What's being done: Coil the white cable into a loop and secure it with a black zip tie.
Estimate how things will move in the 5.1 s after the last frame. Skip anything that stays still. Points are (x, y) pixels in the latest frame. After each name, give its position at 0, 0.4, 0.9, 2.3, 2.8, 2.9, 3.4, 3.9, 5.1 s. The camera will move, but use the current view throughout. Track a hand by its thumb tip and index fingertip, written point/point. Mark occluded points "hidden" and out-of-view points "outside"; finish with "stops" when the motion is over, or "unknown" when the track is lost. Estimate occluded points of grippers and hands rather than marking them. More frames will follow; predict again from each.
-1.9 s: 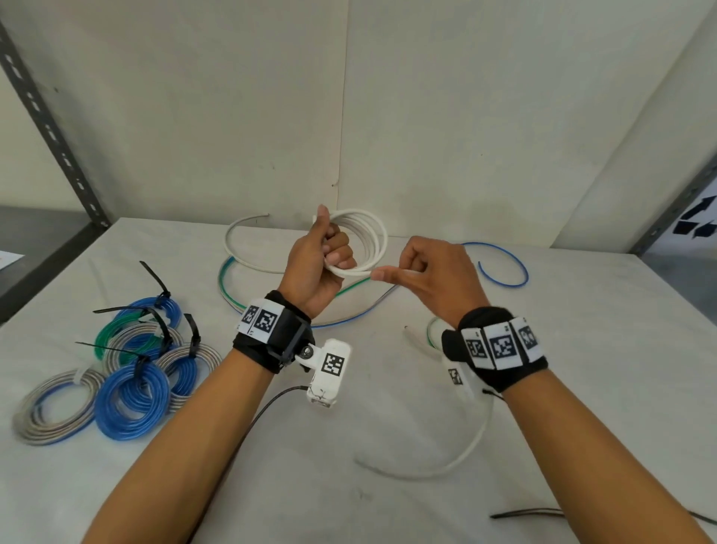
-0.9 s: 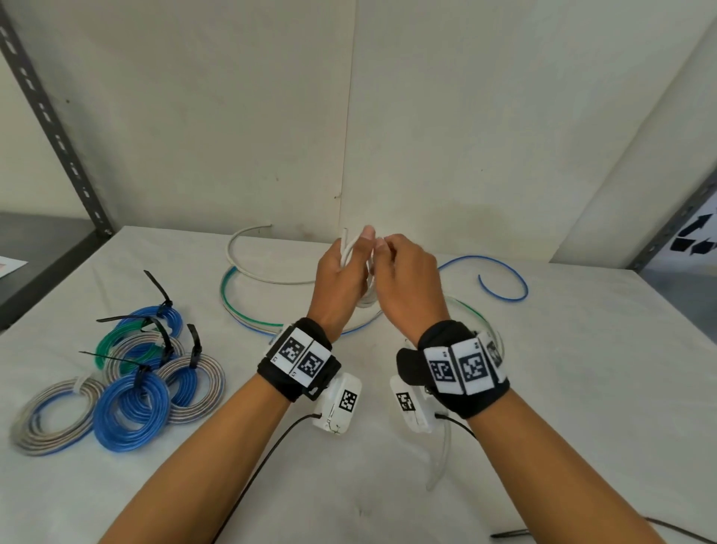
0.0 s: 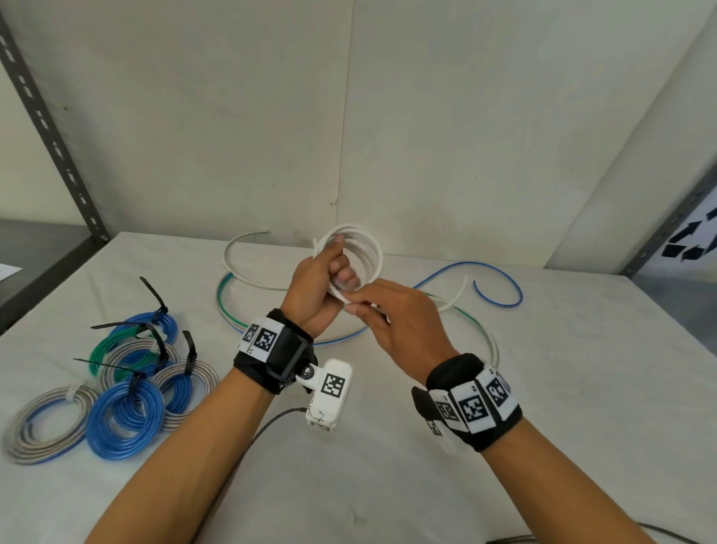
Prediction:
white cable: (354, 256) (346, 273) (358, 288) (365, 328) (381, 322) (384, 321) (524, 327) (524, 406) (501, 395)
left hand: (345, 242)/(344, 253) (333, 249)/(315, 263) (352, 265)/(332, 274) (364, 277)/(367, 285) (368, 266)/(374, 261) (370, 261)/(375, 259) (522, 248)/(528, 286) (533, 345)/(510, 373) (497, 338)/(493, 372)
right hand: (346, 306)/(345, 301) (388, 290)/(395, 290) (398, 259)/(410, 223) (383, 288)/(386, 300) (401, 257)/(405, 296) (400, 258)/(403, 296) (573, 248)/(564, 297) (580, 506)/(566, 462) (555, 407)/(542, 405)

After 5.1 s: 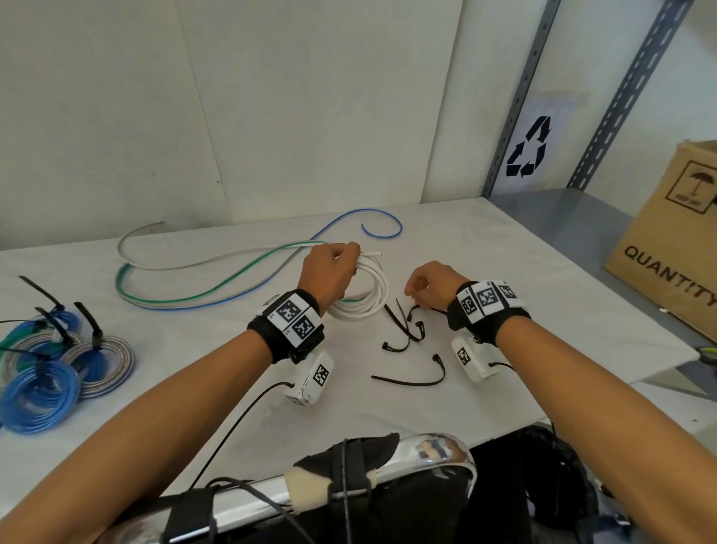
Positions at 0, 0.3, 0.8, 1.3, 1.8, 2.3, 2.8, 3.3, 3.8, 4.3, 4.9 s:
white cable: (362, 287) (359, 284) (305, 256) (238, 249) (238, 245) (241, 220) (233, 204) (238, 202) (267, 226) (275, 247) (278, 265)
black zip tie: (412, 311) (414, 308) (344, 237) (247, 191) (238, 208) (246, 188) (242, 186) (251, 188) (264, 204) (272, 223) (274, 224)
left hand: (352, 247)/(350, 271) (343, 246)/(345, 269) (282, 221)/(290, 244) (207, 209)/(217, 224) (220, 201)/(227, 216) (225, 185)/(234, 192) (224, 171)/(233, 182) (231, 170)/(239, 178) (252, 185)/(256, 201) (271, 201)/(268, 227) (272, 224)/(275, 242)
right hand: (419, 295)/(410, 296) (427, 304)/(424, 302) (340, 226)/(336, 230) (239, 216)/(238, 227) (235, 220)/(230, 218) (245, 196)/(238, 214) (244, 184)/(240, 210) (253, 176)/(250, 201) (269, 171)/(266, 186) (277, 182)/(281, 193) (277, 190)/(280, 200)

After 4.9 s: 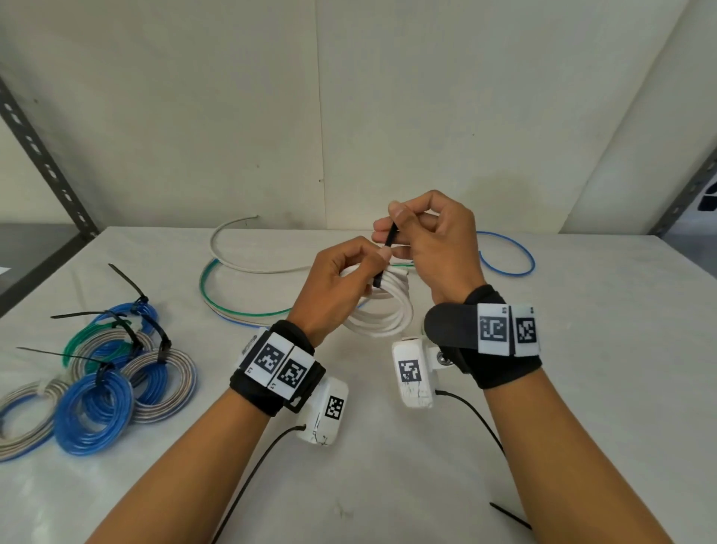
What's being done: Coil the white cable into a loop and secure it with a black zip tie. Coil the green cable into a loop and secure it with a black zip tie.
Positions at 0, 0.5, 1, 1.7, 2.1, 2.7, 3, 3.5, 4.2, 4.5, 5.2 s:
white cable: (381, 305) (391, 310) (396, 309) (367, 288) (315, 275) (206, 270) (180, 306) (184, 386) (210, 403) stops
black zip tie: (385, 249) (396, 254) (398, 259) (361, 241) (305, 236) (212, 229) (197, 246) (190, 326) hidden hidden hidden
green cable: (252, 314) (252, 314) (252, 314) (252, 314) (252, 314) (252, 314) (252, 314) (252, 314) (252, 314) (358, 277) (370, 108)
left hand: (382, 249)/(381, 273) (395, 248)/(389, 276) (396, 250)/(393, 280) (357, 226)/(355, 255) (292, 208)/(310, 241) (181, 257)/(192, 270) (183, 297)/(200, 298) (143, 376)/(171, 377) (256, 279)/(266, 265) (284, 283)/(274, 264) (264, 120)/(274, 154)
right hand: (398, 204)/(398, 217) (406, 207)/(402, 221) (402, 213)/(398, 228) (395, 198)/(374, 223) (329, 213)/(329, 246) (209, 252)/(224, 258) (196, 346)/(194, 295) (207, 348)/(216, 360) (309, 303)/(296, 294) (319, 282)/(302, 283) (498, 195)/(503, 204)

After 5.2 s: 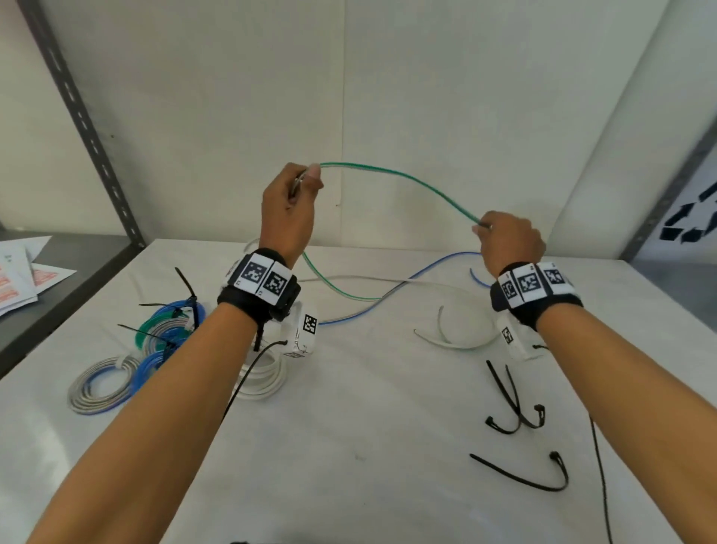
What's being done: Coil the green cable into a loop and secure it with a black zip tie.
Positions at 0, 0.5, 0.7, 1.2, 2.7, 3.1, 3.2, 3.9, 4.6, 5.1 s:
green cable: (392, 173) (394, 121) (372, 171) (346, 212) (378, 228) (391, 226) (389, 225) (388, 242) (379, 221) (371, 218)
left hand: (314, 168)/(318, 190) (308, 183)/(324, 206) (311, 195)/(326, 212) (305, 235)/(320, 236) (376, 253)/(377, 246) (387, 250)/(388, 244) (385, 246)/(387, 241) (385, 265)/(387, 255) (371, 220)/(378, 226) (354, 219)/(361, 225)
right hand: (482, 223)/(486, 230) (475, 189)/(470, 185) (448, 241)/(452, 215) (432, 230)/(413, 233) (394, 235)/(391, 228) (397, 230)/(394, 226) (398, 228)/(396, 223) (411, 237)/(410, 238) (394, 236)/(398, 235) (389, 233)/(391, 237)

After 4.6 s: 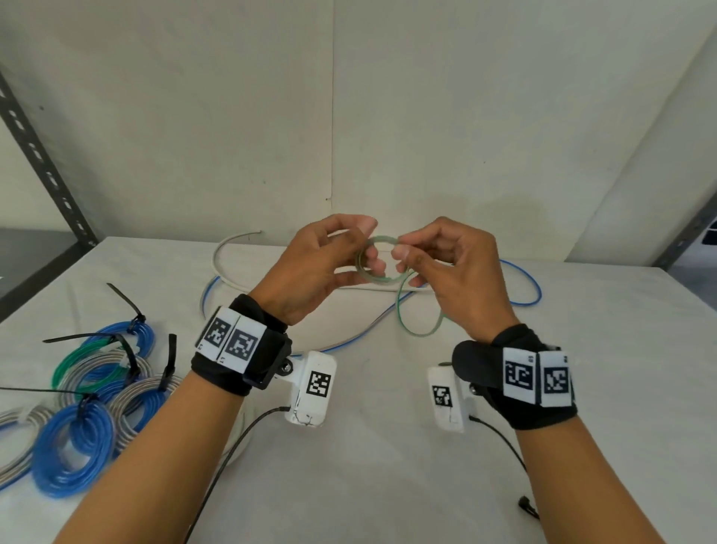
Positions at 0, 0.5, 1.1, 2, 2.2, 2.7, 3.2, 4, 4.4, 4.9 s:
green cable: (383, 260) (364, 259) (346, 237) (363, 252) (349, 240) (373, 277) (337, 227) (368, 273) (365, 256) (353, 237)
left hand: (367, 225)/(376, 233) (344, 223)/(353, 232) (313, 208)/(323, 215) (353, 212)/(340, 242) (329, 203)/(320, 231) (362, 235)/(358, 268) (311, 189)/(305, 219) (365, 232)/(362, 265) (346, 208)/(350, 242) (317, 199)/(336, 233)
right hand: (398, 249)/(403, 247) (392, 245)/(394, 250) (373, 242)/(364, 244) (386, 242)/(376, 250) (369, 243)/(359, 253) (391, 264)/(391, 277) (375, 245)/(361, 246) (384, 266)/(387, 281) (384, 242)/(373, 251) (368, 240)/(357, 257)

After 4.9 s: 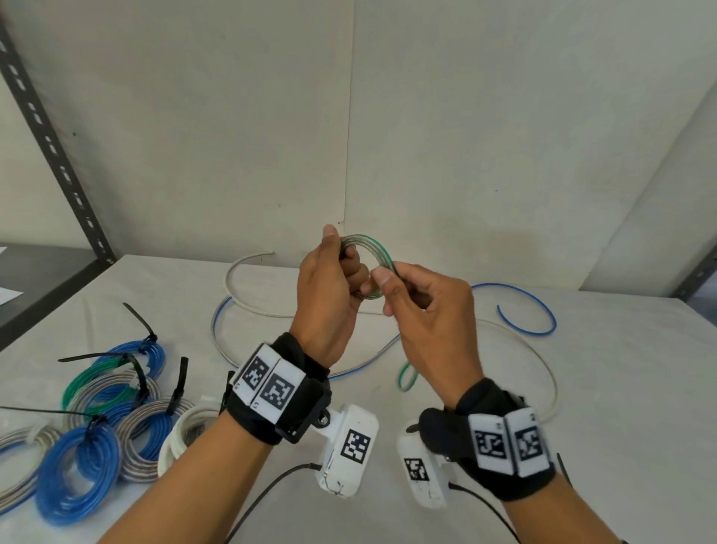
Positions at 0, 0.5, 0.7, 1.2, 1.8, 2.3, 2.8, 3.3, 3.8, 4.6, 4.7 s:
green cable: (367, 265) (389, 302) (389, 309) (354, 261) (359, 262) (395, 312) (370, 262) (370, 259) (394, 264) (390, 264) (387, 295)
left hand: (333, 226)/(351, 261) (387, 256)/(376, 295) (378, 266)/(386, 282) (319, 235)/(329, 237) (322, 239)/(335, 240) (395, 256)/(384, 306) (346, 216)/(339, 253) (337, 216)/(331, 255) (387, 253)/(399, 257) (382, 261)/(390, 259) (382, 254)/(386, 277)
right hand: (383, 269)/(371, 286) (397, 293)/(401, 317) (395, 302)/(410, 325) (375, 276)/(364, 293) (382, 272)/(368, 274) (401, 296)/(402, 316) (398, 264)/(383, 287) (389, 268)/(378, 275) (417, 260)/(411, 265) (411, 258)/(400, 263) (401, 277)/(395, 283)

